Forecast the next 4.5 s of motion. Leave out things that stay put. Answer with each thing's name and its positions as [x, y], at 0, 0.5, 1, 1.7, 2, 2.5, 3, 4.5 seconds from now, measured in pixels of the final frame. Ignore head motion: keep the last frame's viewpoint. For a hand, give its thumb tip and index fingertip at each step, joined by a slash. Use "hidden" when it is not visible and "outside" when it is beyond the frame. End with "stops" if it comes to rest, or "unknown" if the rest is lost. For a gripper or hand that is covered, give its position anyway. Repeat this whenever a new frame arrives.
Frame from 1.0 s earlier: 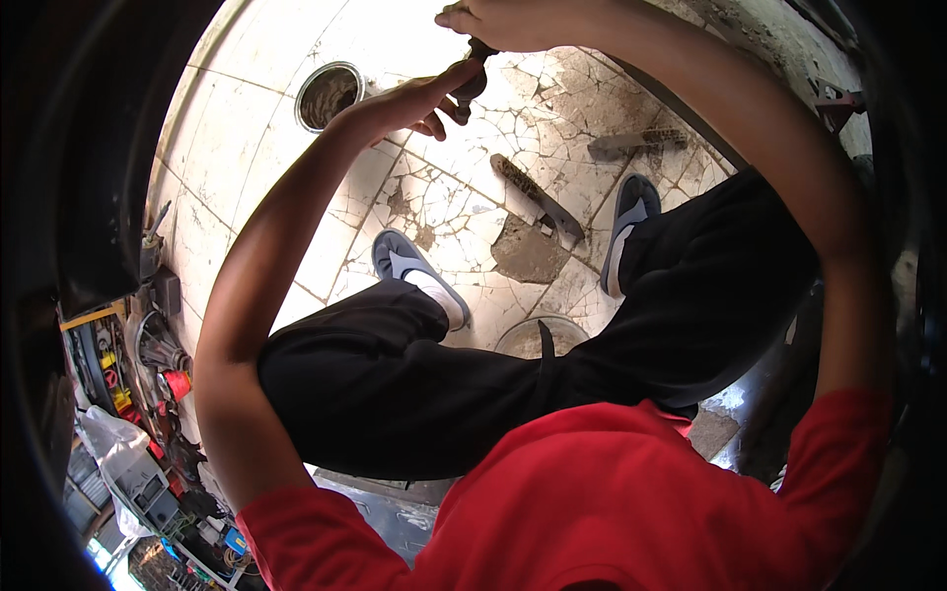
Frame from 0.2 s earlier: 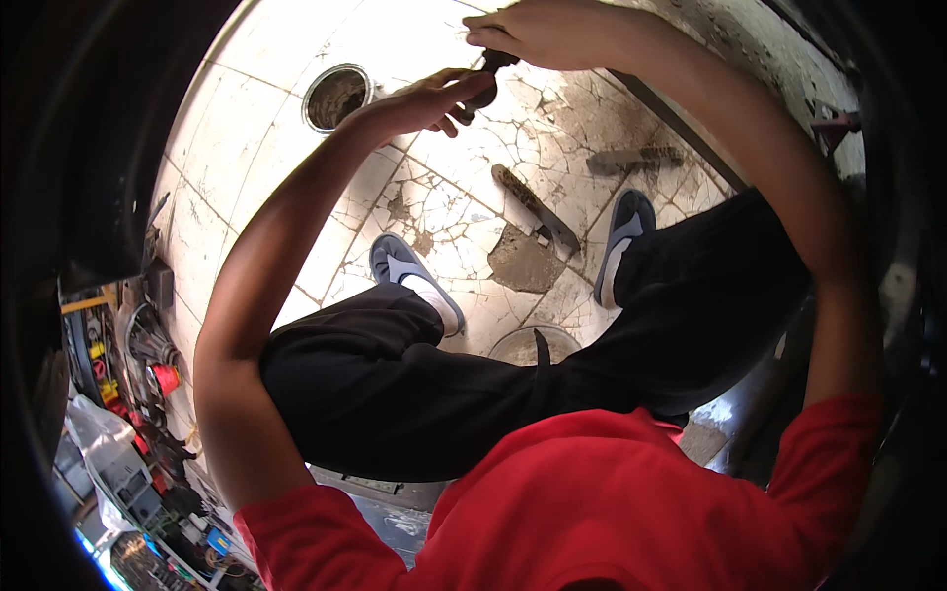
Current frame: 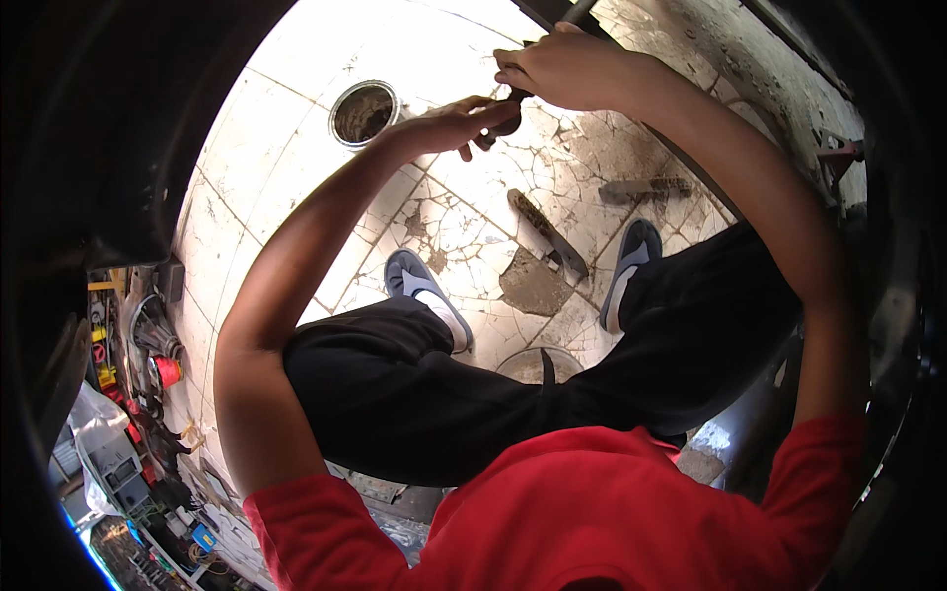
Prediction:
right hand: [506, 74]/[503, 55] [504, 75]/[504, 56] [505, 73]/[506, 58] [518, 80]/[514, 69] [520, 84]/[513, 70] [518, 88]/[509, 71] [516, 89]/[509, 72] [499, 84]/[512, 79]

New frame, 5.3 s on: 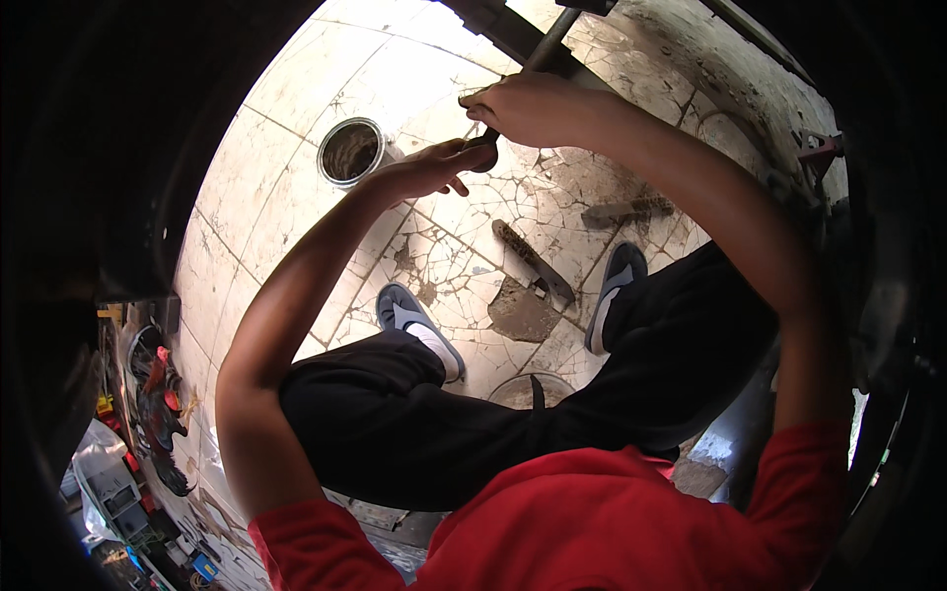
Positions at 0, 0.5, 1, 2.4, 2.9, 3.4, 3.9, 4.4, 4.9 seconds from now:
left hand: [493, 149]/[481, 150] [486, 145]/[484, 146] [485, 145]/[482, 145] [488, 145]/[484, 167] [480, 179]/[472, 175] stops

